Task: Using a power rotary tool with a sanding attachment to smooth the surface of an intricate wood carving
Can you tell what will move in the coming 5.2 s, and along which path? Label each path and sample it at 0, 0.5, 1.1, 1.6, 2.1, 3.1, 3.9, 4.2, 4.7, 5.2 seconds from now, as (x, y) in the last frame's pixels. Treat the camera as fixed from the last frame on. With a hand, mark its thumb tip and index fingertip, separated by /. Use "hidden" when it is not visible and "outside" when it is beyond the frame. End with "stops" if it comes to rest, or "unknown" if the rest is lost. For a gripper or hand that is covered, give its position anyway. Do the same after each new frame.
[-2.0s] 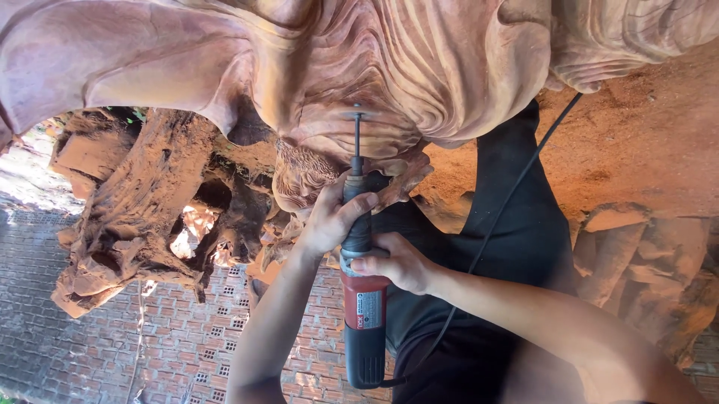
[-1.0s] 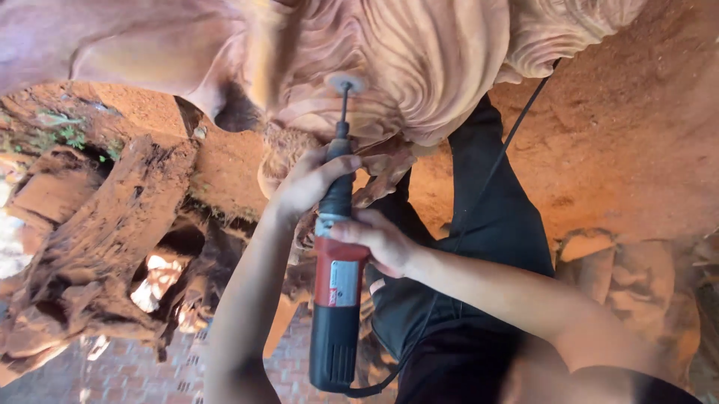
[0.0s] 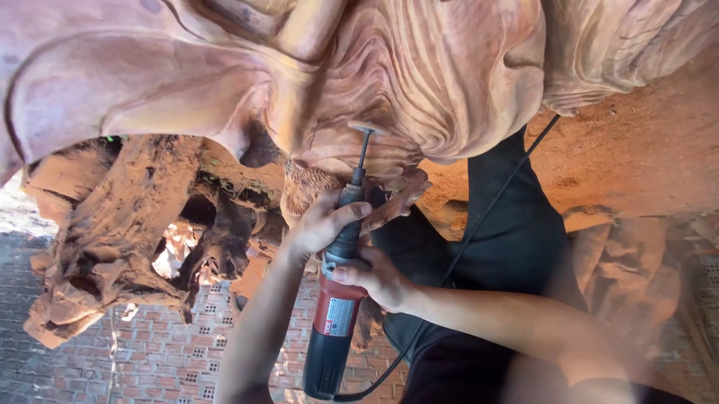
red and black rotary grinder: (343, 278) (342, 273) (355, 275) (360, 277) (362, 273) (361, 254) (365, 242) stops
left hand: (365, 210)/(359, 222) (368, 203)/(360, 217) (379, 208)/(380, 205) (386, 219)/(385, 211) (391, 217)/(383, 209) (376, 182)/(370, 200) (364, 173)/(360, 185) (369, 169)/(363, 186) (364, 172)/(359, 186) (363, 180)/(358, 195)
right hand: (323, 277)/(326, 271) (321, 266)/(325, 261) (337, 272)/(338, 266) (340, 278)/(347, 272) (343, 273)/(346, 268) (342, 249)/(350, 253) (353, 237)/(358, 241) (357, 234)/(365, 237) (353, 237)/(365, 238) (352, 243)/(366, 242)

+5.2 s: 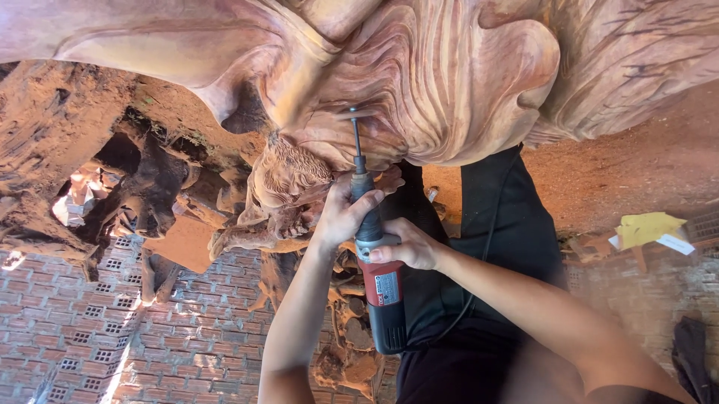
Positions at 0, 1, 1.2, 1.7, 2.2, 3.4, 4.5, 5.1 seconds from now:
red and black rotary grinder: (375, 255) (375, 249) (374, 242) (373, 242) (373, 241) (373, 244) (374, 265) (365, 286)
left hand: (382, 196)/(373, 208) (383, 189)/(380, 200) (378, 178)/(372, 193) (381, 175)/(374, 193) (378, 177)/(372, 193) (374, 180)/(370, 192) (366, 184)/(364, 193) (361, 212)/(360, 218)
right hand: (366, 257)/(372, 253) (363, 250)/(371, 246) (361, 245)/(369, 241) (364, 239)/(376, 243) (361, 239)/(377, 242) (359, 244)/(370, 243) (375, 271)/(360, 247) (361, 293)/(355, 266)

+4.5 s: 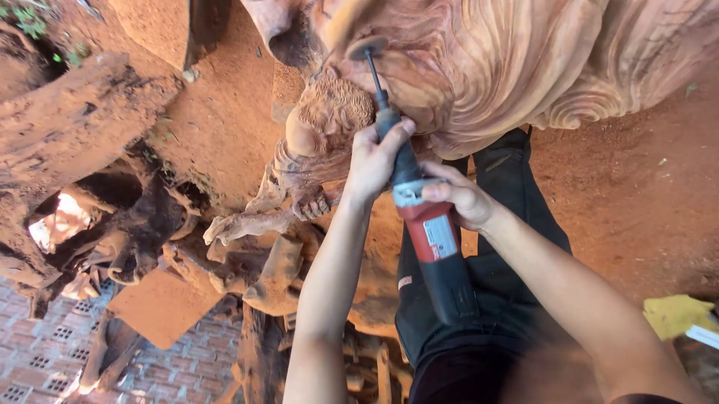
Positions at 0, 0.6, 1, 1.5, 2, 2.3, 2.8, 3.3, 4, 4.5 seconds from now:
red and black rotary grinder: (418, 202) (410, 219) (381, 230) (383, 221) (387, 221) (385, 212) (387, 211) (385, 208) (384, 211) (379, 205)
left hand: (413, 119)/(409, 136) (411, 133)/(408, 147) (386, 149)/(382, 172) (368, 149)/(372, 168) (392, 144)/(388, 165) (388, 139)/(390, 157) (399, 143)/(392, 159) (398, 137)/(392, 153) (398, 149)/(395, 160) (407, 139)/(411, 148)
right hand: (423, 193)/(405, 183) (409, 214)/(399, 202) (368, 231)/(372, 215) (378, 222)/(380, 212) (373, 224)/(377, 213) (373, 218)/(380, 209) (377, 212)/(384, 204) (373, 212)/(381, 202) (371, 213)/(379, 195) (369, 211)/(371, 198)

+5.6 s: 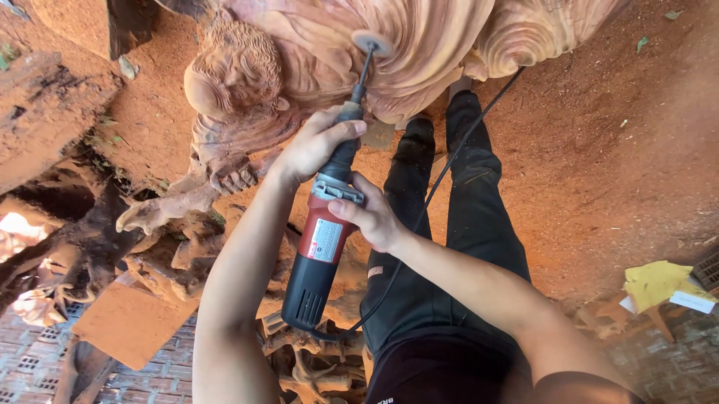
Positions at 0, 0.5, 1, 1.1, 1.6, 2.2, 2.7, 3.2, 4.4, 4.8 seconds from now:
red and black rotary grinder: (334, 200) (344, 179) (349, 130) (339, 114) (346, 72) (326, 48) (316, 51) (329, 53) (311, 69) (276, 138)
left hand: (363, 126)/(360, 124) (311, 97)/(317, 96) (292, 96)/(316, 83) (290, 88)/(314, 83) (298, 65)/(303, 48) (277, 52)/(301, 42) (280, 64)/(302, 47) (295, 64)/(310, 34) (259, 88)/(273, 65) (241, 129)/(252, 109)
right hand: (328, 202)/(327, 187) (355, 184)/(353, 137) (365, 147)/(346, 107) (354, 128)/(339, 93) (364, 86)/(348, 59) (360, 54)/(344, 29) (338, 54)/(334, 30) (344, 62)/(339, 36) (337, 43)/(344, 21) (270, 136)/(286, 114)

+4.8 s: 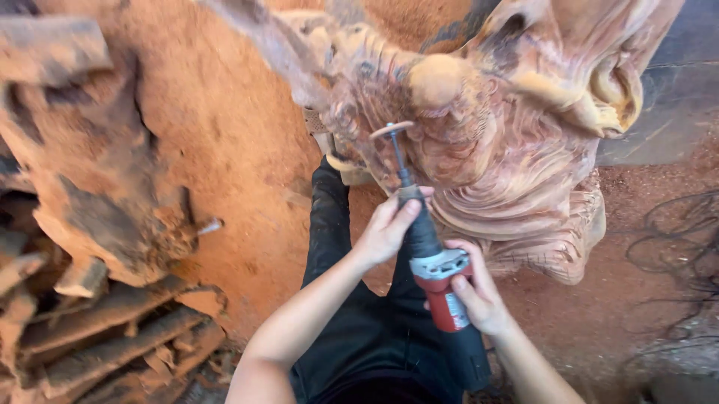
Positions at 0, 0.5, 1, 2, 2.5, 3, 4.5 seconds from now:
red and black rotary grinder: (440, 268) (398, 242) (415, 330) (426, 355) (404, 244) (411, 229) (399, 215)
left hand: (415, 205)/(428, 192) (385, 160)/(405, 170) (304, 403)/outside (429, 295)/(435, 298) (422, 187)/(421, 194) (427, 166)/(431, 178) (413, 154)/(416, 169)
right hand: (453, 280)/(448, 243) (378, 275)/(410, 217) (414, 364)/(436, 302) (429, 372)/(436, 330) (402, 246)/(421, 225) (392, 247)/(437, 202) (391, 237)/(440, 203)

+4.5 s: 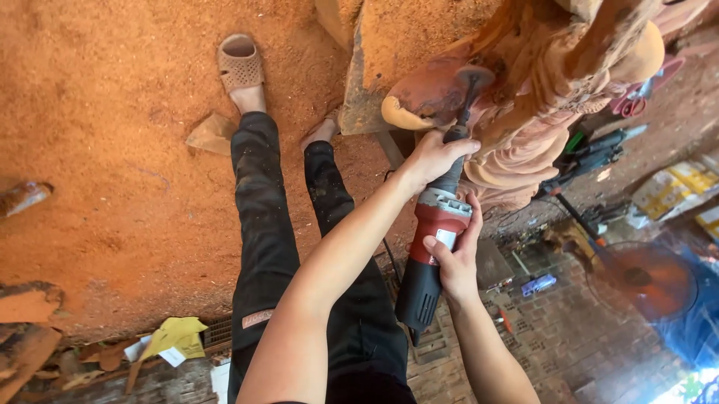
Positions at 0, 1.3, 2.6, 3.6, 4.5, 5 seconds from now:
red and black rotary grinder: (442, 210) (441, 190) (446, 198) (447, 216) (459, 224) (478, 221)
left hand: (480, 147)/(471, 160) (449, 114)/(438, 113) (467, 142)/(460, 145) (456, 157)/(464, 154) (468, 162)/(475, 155) (473, 159)/(480, 148)
right hand: (434, 236)/(478, 194) (444, 276)/(464, 209) (433, 288)/(464, 226) (440, 308)/(467, 242) (454, 320)/(479, 250) (492, 318)/(502, 241)

